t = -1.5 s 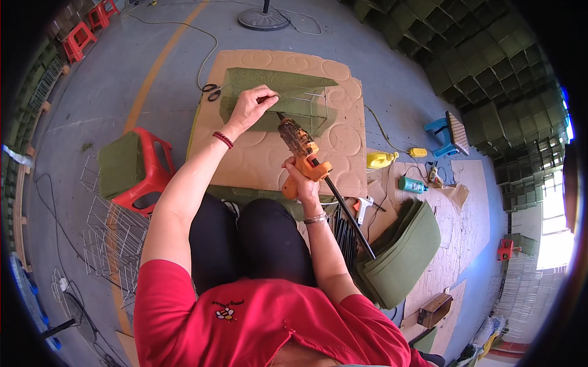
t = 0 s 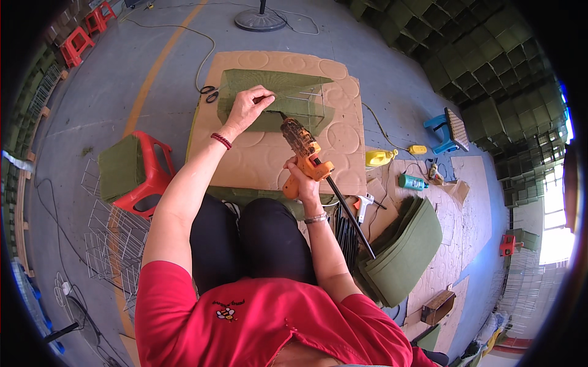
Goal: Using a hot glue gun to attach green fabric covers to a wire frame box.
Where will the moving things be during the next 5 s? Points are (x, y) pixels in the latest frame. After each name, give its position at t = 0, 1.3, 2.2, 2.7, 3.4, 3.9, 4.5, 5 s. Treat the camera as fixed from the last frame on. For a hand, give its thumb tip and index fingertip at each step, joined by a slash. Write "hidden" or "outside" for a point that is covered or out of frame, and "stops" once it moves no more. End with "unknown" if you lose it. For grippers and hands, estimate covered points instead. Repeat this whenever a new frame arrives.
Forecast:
orange hot glue gun: (308, 155) (320, 158) (329, 161) (334, 162) (335, 162) (326, 160) (316, 158) (319, 158)
right hand: (289, 165)/(292, 162) (301, 166)/(304, 162) unknown

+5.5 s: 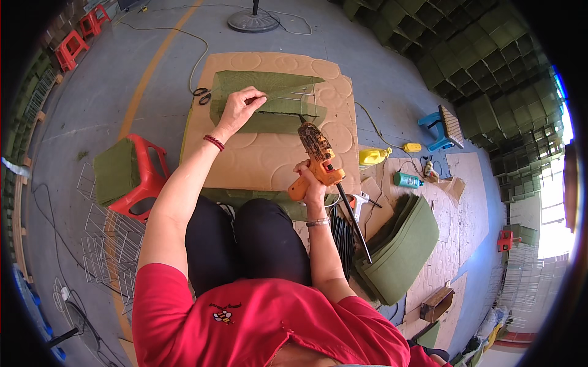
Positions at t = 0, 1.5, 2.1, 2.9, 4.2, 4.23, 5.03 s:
orange hot glue gun: (321, 160) (285, 153) (266, 144) (261, 143) (281, 144) (282, 143) (293, 149)
left hand: (264, 98)/(263, 100) (264, 98)/(267, 95) (261, 82)/(265, 81) stops
right hand: (301, 167)/(305, 162) (271, 168)/(273, 165) (254, 162)/(255, 158) (249, 160)/(250, 156) (266, 160)/(268, 159) (266, 160)/(268, 159) (277, 163)/(279, 160)

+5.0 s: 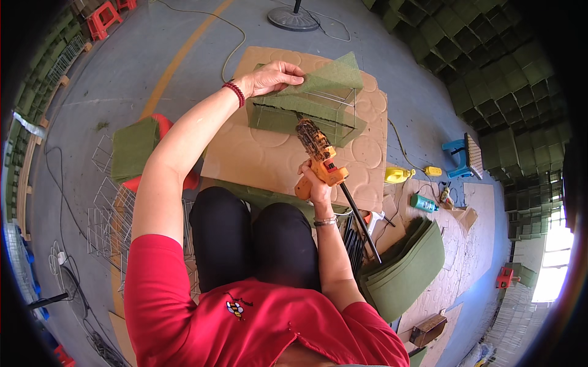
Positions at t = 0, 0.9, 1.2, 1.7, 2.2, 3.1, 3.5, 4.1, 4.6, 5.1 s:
orange hot glue gun: (322, 156) (307, 150) (316, 152) (322, 156) (357, 174) (297, 146) (308, 153) (367, 167) (362, 173) (362, 173)
left hand: (299, 81)/(304, 79) (300, 82)/(305, 80) (300, 82)/(305, 80) (300, 81)/(304, 79) (298, 82)/(302, 79) (299, 82)/(304, 81) (298, 83)/(302, 82) (298, 89)/(301, 88) (303, 106)/(306, 103) (305, 112)/(307, 109)
right hand: (303, 167)/(305, 164) (291, 164)/(293, 161) (298, 166)/(301, 163) (305, 168)/(308, 165) (335, 180)/(338, 177) (282, 162)/(285, 158) (291, 168)/(293, 164) (379, 162)/(358, 159) (366, 147)/(368, 155) (363, 131)/(355, 133)

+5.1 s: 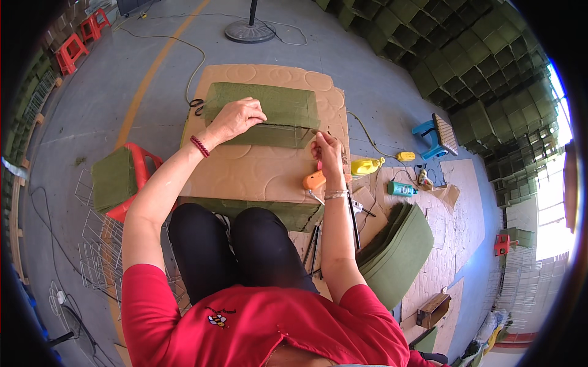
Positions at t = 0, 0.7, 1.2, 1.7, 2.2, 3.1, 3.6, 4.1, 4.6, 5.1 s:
left hand: (261, 120)/(263, 118) (262, 125)/(263, 121) (304, 126)/(304, 126) (302, 130)/(305, 128) (301, 134)/(305, 131) (298, 141)/(298, 140) (301, 131)/(304, 128) (302, 129)/(302, 126) (297, 141)/(303, 138) (295, 145)/(301, 140)
right hand: (322, 129)/(314, 133) (315, 123)/(315, 128) (315, 130)/(315, 130) (302, 134)/(301, 141) (300, 132)/(298, 138) (303, 136)/(302, 140) (306, 134)/(298, 135) (305, 127)/(307, 126) (303, 127)/(303, 128) (302, 127)/(300, 131)

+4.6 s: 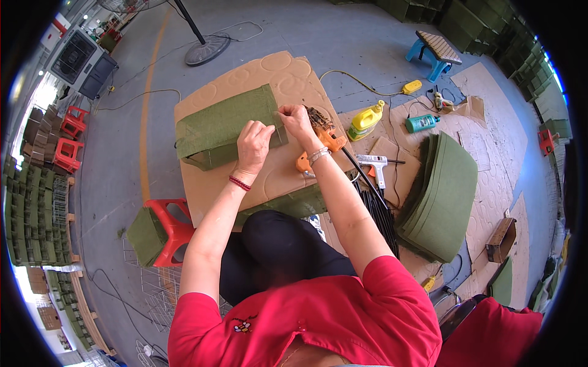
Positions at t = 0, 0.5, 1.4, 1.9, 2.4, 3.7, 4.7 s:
left hand: (271, 133)/(272, 128) (271, 136)/(274, 130) (274, 138)/(276, 130) (272, 140)/(275, 130) (176, 142)/(178, 151) (192, 149)/(194, 158) (193, 156)/(194, 172)
right hand: (276, 114)/(278, 114) (275, 114)/(276, 119) (278, 126)/(280, 130) (278, 124)/(283, 132) (284, 121)/(292, 131) (286, 119)/(288, 126) (289, 112)/(291, 105)

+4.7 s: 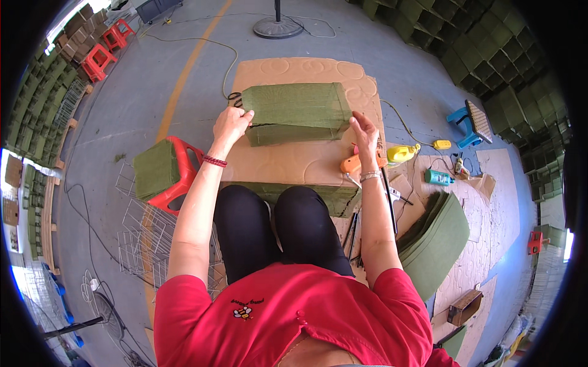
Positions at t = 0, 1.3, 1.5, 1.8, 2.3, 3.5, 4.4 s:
green fabric cover: (296, 110) (289, 110) (284, 112) (291, 113) (295, 111) (296, 116) (295, 122)
left hand: (252, 112)/(245, 127) (260, 135)/(253, 131) (245, 112)/(242, 113) (265, 105)/(258, 105) (263, 100)/(263, 103) (263, 104)/(262, 107) (266, 105)/(264, 104)
right hand: (352, 118)/(354, 113) (262, 111)/(264, 110) (265, 108)/(267, 106) (265, 111)/(268, 108) (265, 111)/(266, 110) (263, 136)/(264, 135) (266, 139)/(264, 140)

